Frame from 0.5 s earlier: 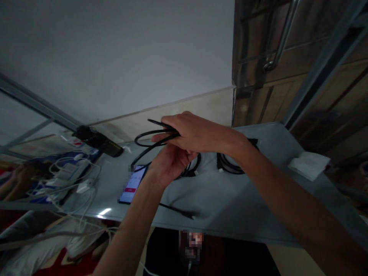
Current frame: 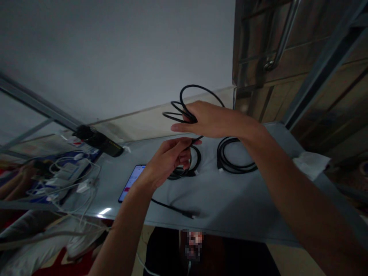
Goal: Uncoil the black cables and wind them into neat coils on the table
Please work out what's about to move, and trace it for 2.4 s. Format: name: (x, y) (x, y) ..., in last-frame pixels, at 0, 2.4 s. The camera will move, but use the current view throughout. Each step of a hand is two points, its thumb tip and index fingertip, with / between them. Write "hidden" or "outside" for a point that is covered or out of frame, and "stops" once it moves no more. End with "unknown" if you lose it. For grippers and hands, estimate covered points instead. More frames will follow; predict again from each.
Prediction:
black cable: (190, 111) (238, 148)
left hand: (195, 139)/(200, 144) (234, 162)/(231, 163)
right hand: (172, 128)/(187, 127) (217, 140)/(232, 144)

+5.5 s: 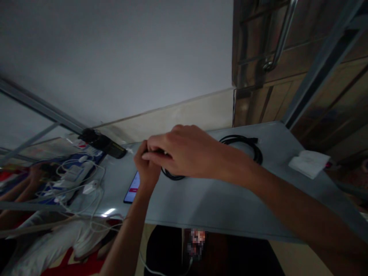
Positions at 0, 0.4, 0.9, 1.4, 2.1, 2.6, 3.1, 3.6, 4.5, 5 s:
black cable: (163, 159) (176, 123) (178, 139) (164, 132) (164, 149) (171, 127) (167, 145) (192, 136) (176, 140) (177, 141)
right hand: (148, 155)/(160, 158) outside/(285, 10) outside/(287, 17) (149, 139)/(157, 139) (142, 111)/(181, 129) (186, 28)/(209, 83) (139, 131)/(146, 138) (193, 60)/(198, 94) (165, 93)/(179, 115) (168, 82)/(181, 111)

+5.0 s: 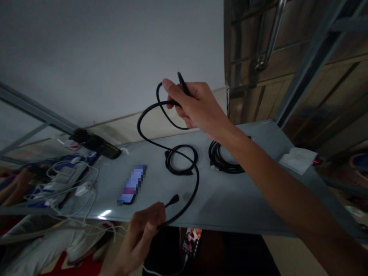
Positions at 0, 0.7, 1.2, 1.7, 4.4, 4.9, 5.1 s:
black cable: (167, 140) (152, 152) (151, 152) (152, 144) (176, 129) (172, 140) (175, 141)
left hand: (155, 221)/(163, 230) (138, 157)/(130, 151) (136, 144)/(136, 160) (120, 135)/(136, 141) (190, 147)/(195, 152) (188, 156)/(188, 171) (188, 159)/(190, 172)
right hand: (156, 80)/(170, 109) (126, 161)/(160, 163) (131, 134)/(159, 145) (136, 118)/(160, 135) (156, 144)/(166, 147) (159, 168)/(168, 162) (165, 164)/(173, 162)

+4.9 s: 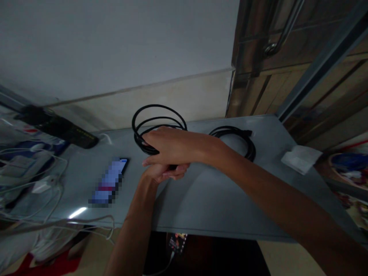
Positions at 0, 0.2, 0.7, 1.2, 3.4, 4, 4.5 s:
black cable: (160, 129) (165, 131) (179, 120) (180, 119) (196, 147) (228, 149) (228, 153)
left hand: (181, 151)/(180, 169) (181, 155)/(182, 170) (176, 145)/(179, 152) (163, 129)/(163, 138) (193, 141)/(193, 140) (217, 150)/(211, 136) (219, 157)/(222, 139)
right hand: (141, 165)/(154, 157) (149, 160)/(161, 157) (162, 137)/(172, 141) (160, 136)/(170, 140) (184, 144)/(193, 137) (183, 113)/(192, 104) (178, 128)/(185, 116)

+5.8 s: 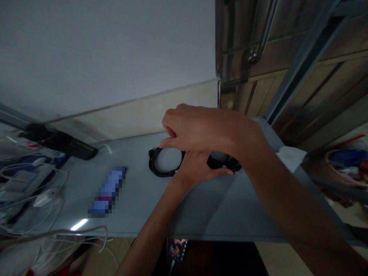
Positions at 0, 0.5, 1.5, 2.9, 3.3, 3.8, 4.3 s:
black cable: (166, 161) (166, 161) (163, 161) (156, 159) (154, 159) (164, 156) (161, 153)
left hand: (230, 171)/(225, 142) (214, 160)/(209, 137) (149, 161)/(152, 156) (146, 158)/(148, 152) (138, 155)/(140, 150) (151, 159)/(147, 152) (140, 159)/(148, 157)
right hand: (162, 146)/(175, 139) (162, 148)/(174, 141) (159, 179)/(162, 173) (157, 158)/(175, 168) (160, 158)/(163, 162) (162, 175)/(165, 170) (158, 169)/(163, 166)

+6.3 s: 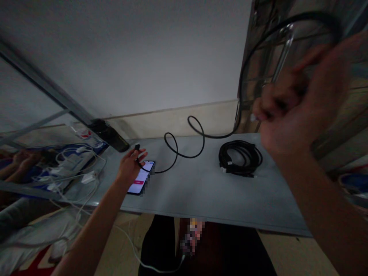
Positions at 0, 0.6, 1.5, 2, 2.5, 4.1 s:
black cable: (193, 142) (181, 163) (187, 165) (187, 166) (186, 166) (243, 140)
left hand: (141, 151)/(139, 150) (165, 157)/(169, 159) (178, 167)/(171, 157) (176, 167)/(170, 156) (176, 166)/(172, 155) (235, 163)/(244, 162)

